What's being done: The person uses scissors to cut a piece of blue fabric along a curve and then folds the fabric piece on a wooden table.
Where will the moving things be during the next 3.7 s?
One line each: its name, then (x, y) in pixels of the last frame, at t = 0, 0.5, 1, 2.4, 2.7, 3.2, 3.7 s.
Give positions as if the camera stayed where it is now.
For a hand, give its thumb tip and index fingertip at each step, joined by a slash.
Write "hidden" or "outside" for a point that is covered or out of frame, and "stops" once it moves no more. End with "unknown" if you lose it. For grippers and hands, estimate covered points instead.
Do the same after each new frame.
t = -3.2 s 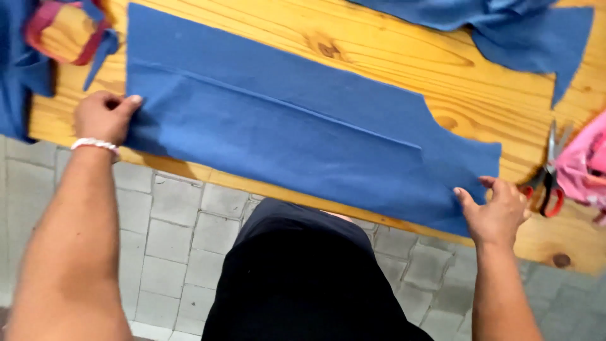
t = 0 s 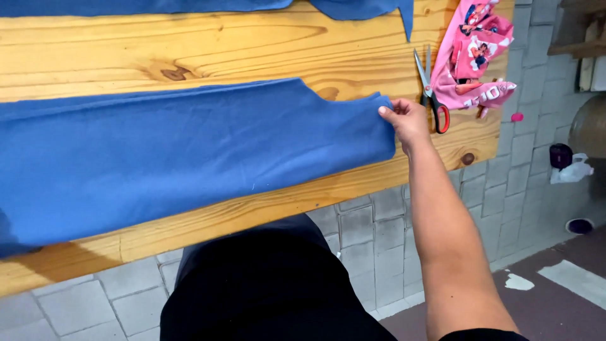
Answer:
blue cut fabric pattern piece: (175, 156) (175, 163) (167, 155) (198, 145) (201, 149) (187, 154) (178, 154)
right hand: (374, 110)/(381, 106) (373, 110)/(382, 108) (371, 110)/(380, 104) (383, 104)/(392, 99) (385, 106)/(394, 100) (385, 108)/(391, 105) (381, 107)/(387, 104)

